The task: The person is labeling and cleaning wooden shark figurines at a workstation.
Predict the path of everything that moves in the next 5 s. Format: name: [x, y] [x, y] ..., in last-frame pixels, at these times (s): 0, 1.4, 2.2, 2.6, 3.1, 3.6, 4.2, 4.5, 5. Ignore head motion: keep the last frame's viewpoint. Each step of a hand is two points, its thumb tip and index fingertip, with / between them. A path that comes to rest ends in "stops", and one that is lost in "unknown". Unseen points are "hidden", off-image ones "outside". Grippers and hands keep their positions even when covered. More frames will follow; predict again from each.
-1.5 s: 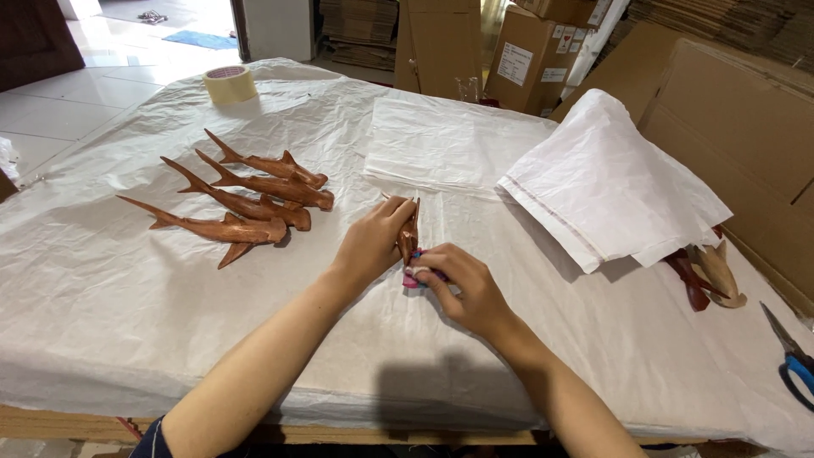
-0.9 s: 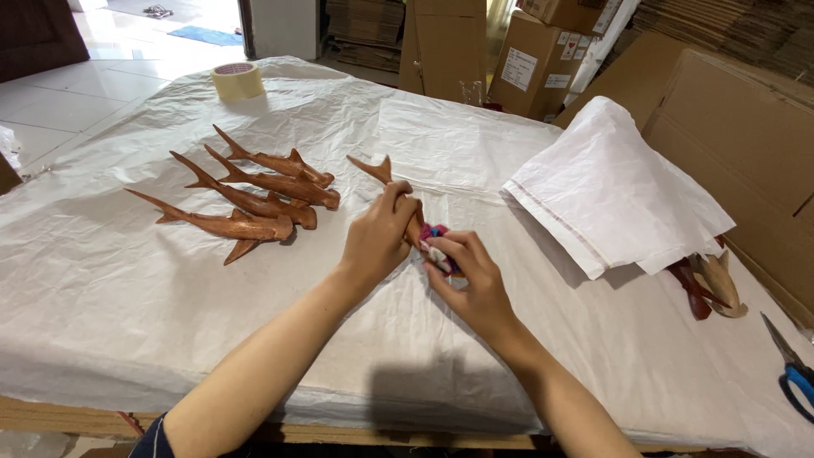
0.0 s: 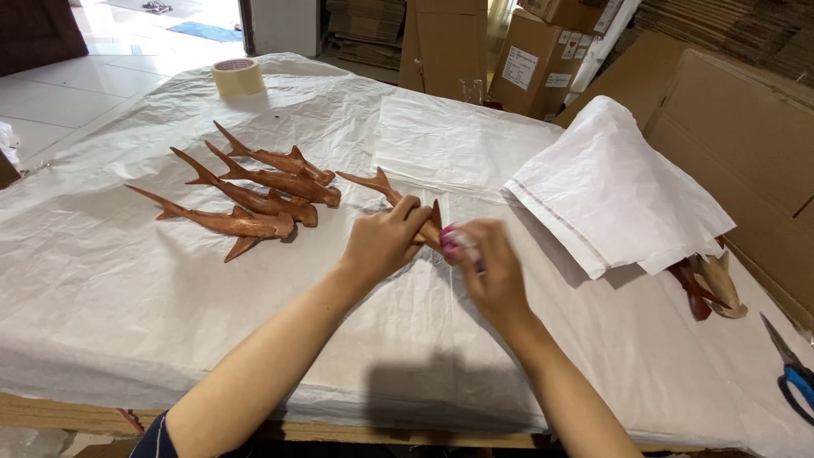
light brown wooden hammerhead shark: [420, 223] [425, 215] [443, 236] [441, 235] [442, 253] [434, 244] [436, 238] [431, 225] [436, 238]
pink and blue cloth: [460, 244] [467, 250] [495, 223] [468, 242] [491, 228] [451, 261] [437, 261] [446, 242] [450, 250]
left hand: [418, 240]/[426, 214] [450, 237]/[431, 219] [453, 260]/[447, 204] [452, 247]/[449, 198] [453, 256]/[461, 225] [444, 235]/[455, 218] [443, 229]/[454, 216] [431, 212]/[442, 195] [437, 226]/[454, 218]
right hand: [453, 248]/[454, 236] [450, 247]/[450, 234] [497, 222]/[497, 200] [453, 247]/[452, 229] [478, 230]/[481, 215] [433, 268]/[432, 253] [433, 273]/[424, 268] [443, 257]/[437, 247] [439, 256]/[441, 244]

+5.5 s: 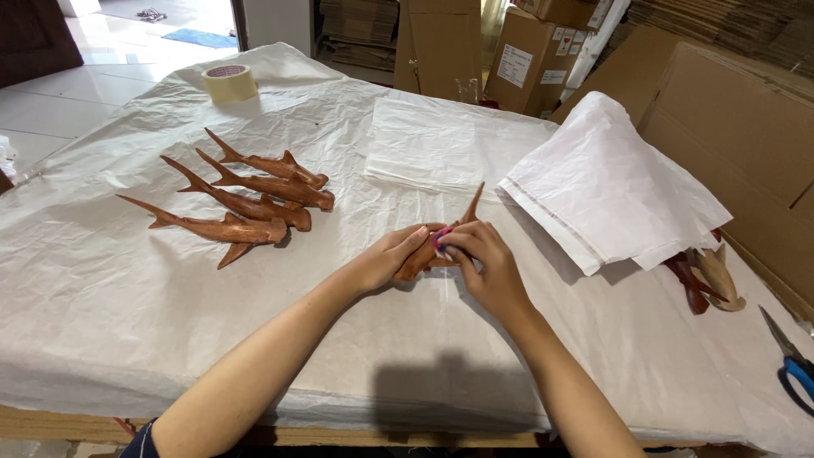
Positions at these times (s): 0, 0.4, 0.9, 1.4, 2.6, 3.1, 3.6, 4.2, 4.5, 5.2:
light brown wooden hammerhead shark: [426, 251] [420, 248] [431, 229] [428, 237] [436, 240] [433, 237] [430, 254] [437, 259] [434, 268] [430, 258]
pink and blue cloth: [446, 242] [435, 243] [431, 248] [440, 250] [494, 226] [489, 223] [481, 228] [483, 227] [487, 233] [463, 244]
left hand: [431, 231]/[452, 230] [427, 233]/[455, 236] [420, 211]/[451, 210] [427, 221]/[449, 215] [425, 221]/[451, 224] [418, 216]/[447, 219] [431, 232]/[451, 229] [446, 270]/[453, 232] [443, 288]/[451, 248] [439, 276]/[445, 232]
right hand: [446, 246]/[436, 242] [441, 258]/[434, 252] [424, 265]/[419, 269] [432, 254]/[433, 246] [480, 225]/[483, 214] [476, 223]/[477, 210] [468, 231]/[465, 218] [483, 225]/[477, 219] [479, 234]/[475, 225] [449, 245]/[445, 230]

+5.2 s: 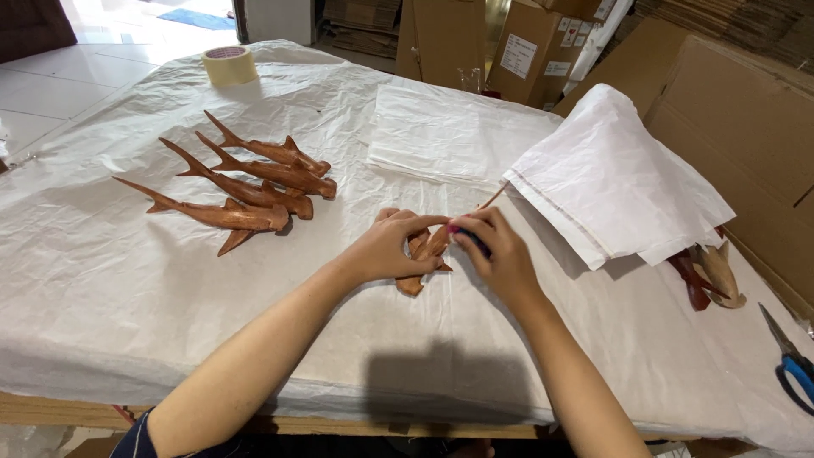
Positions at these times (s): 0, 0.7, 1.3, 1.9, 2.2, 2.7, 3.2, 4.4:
light brown wooden hammerhead shark: [432, 249] [436, 249] [435, 251] [436, 245] [441, 227] [447, 203] [442, 216] [448, 234]
pink and blue cloth: [467, 235] [483, 227] [483, 222] [513, 220] [531, 214] [537, 205] [467, 225] [458, 237]
left hand: [441, 268]/[448, 224] [439, 271]/[450, 227] [438, 273]/[448, 231] [429, 268]/[449, 225] [433, 255]/[432, 184] [432, 227]/[435, 210] [435, 231]/[444, 223] [441, 228]/[444, 249]
right hand: [452, 236]/[448, 221] [470, 228]/[468, 215] [470, 234]/[466, 220] [502, 217]/[501, 209] [519, 206]/[519, 200] [536, 208]/[546, 176] [446, 242]/[439, 220] [458, 234]/[451, 226]

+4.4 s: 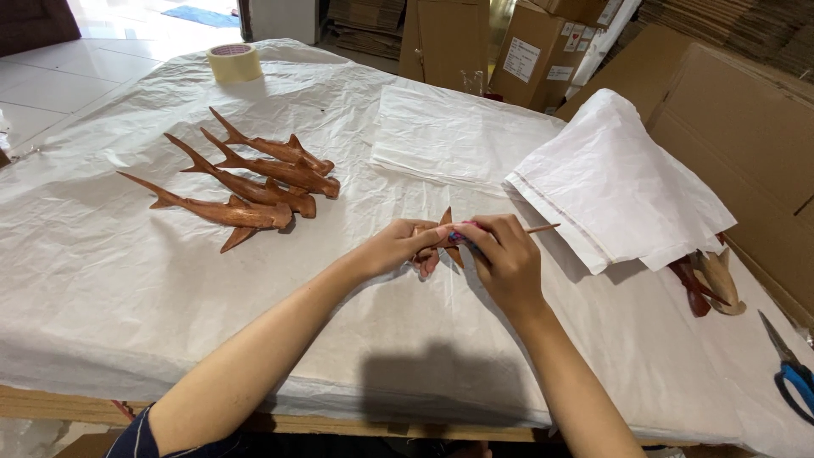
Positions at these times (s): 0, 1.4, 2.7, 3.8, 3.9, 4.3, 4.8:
light brown wooden hammerhead shark: [453, 235] [451, 233] [458, 213] [442, 219] [450, 230] [446, 235] [436, 238]
pink and blue cloth: [463, 239] [478, 236] [512, 222] [516, 217] [507, 222] [479, 241] [453, 224]
left hand: [446, 230]/[449, 251] [445, 242]/[456, 219] [435, 216]/[444, 204] [443, 233]/[438, 205] [448, 240]/[453, 214] [434, 241]/[452, 216] [438, 242]/[444, 224]
right hand: [463, 235]/[456, 228] [458, 244]/[468, 218] [505, 228]/[507, 214] [509, 214]/[510, 209] [493, 220]/[499, 208] [464, 237]/[468, 225] [446, 251]/[444, 237]

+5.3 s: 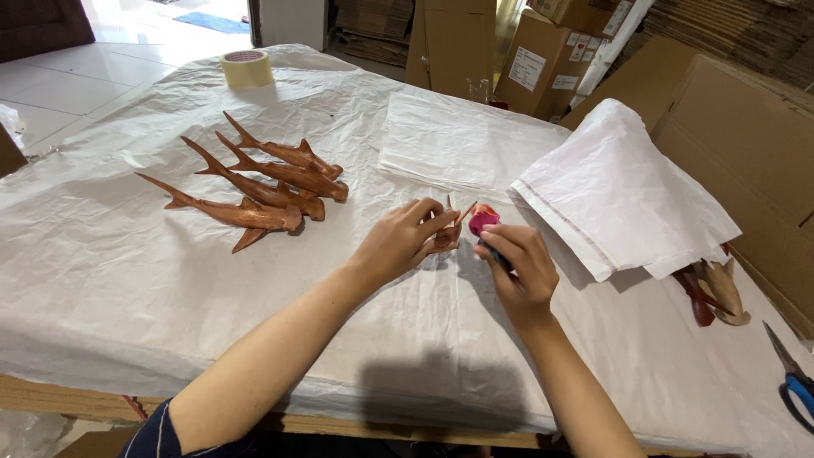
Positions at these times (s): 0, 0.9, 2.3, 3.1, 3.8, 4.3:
light brown wooden hammerhead shark: [445, 235] [451, 245] [458, 262] [453, 263] [454, 262] [451, 237]
pink and blue cloth: [486, 229] [483, 236] [513, 235] [474, 251] [489, 262] [507, 255]
left hand: [436, 242]/[453, 217] [452, 250]/[460, 230] [452, 274]/[451, 251] [449, 278]/[448, 256] [445, 274]/[445, 249] [443, 244]/[444, 217]
right hand: [474, 244]/[480, 236] [465, 245]/[466, 231] [506, 227]/[505, 219] [458, 256]/[463, 253] [462, 285]/[467, 255] [467, 263]/[494, 257]

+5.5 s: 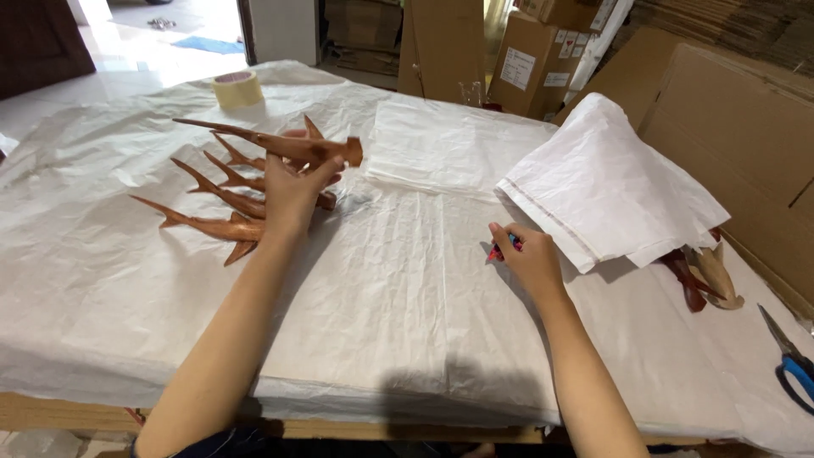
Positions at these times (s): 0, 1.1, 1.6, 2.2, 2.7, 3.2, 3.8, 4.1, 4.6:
light brown wooden hammerhead shark: [295, 149] [205, 261] [210, 259] [213, 257] [220, 257] stops
pink and blue cloth: [504, 247] [499, 251] [500, 253] [498, 251] [648, 227] [673, 251] [694, 271] [773, 281] [593, 237]
dark red-brown wooden shark: [684, 275] [684, 275] [684, 275] [684, 275] [684, 275] [684, 275] [690, 257] [722, 272] [520, 291]
left hand: [343, 159]/[296, 134] [196, 264]/[169, 276] [201, 275]/[205, 247] [169, 278]/[185, 243] [291, 304]/[288, 278] [296, 307]/[294, 286] [292, 300]/[290, 289] [295, 302]/[293, 284] [488, 288]/[491, 271]
right hand: [492, 227]/[497, 251] [487, 232]/[493, 261] [487, 235]/[492, 261] [484, 237]/[487, 262] [651, 218]/[654, 200] [676, 287]/[676, 275] [685, 277]/[686, 258] [785, 266]/[788, 252] [594, 214]/[593, 213]

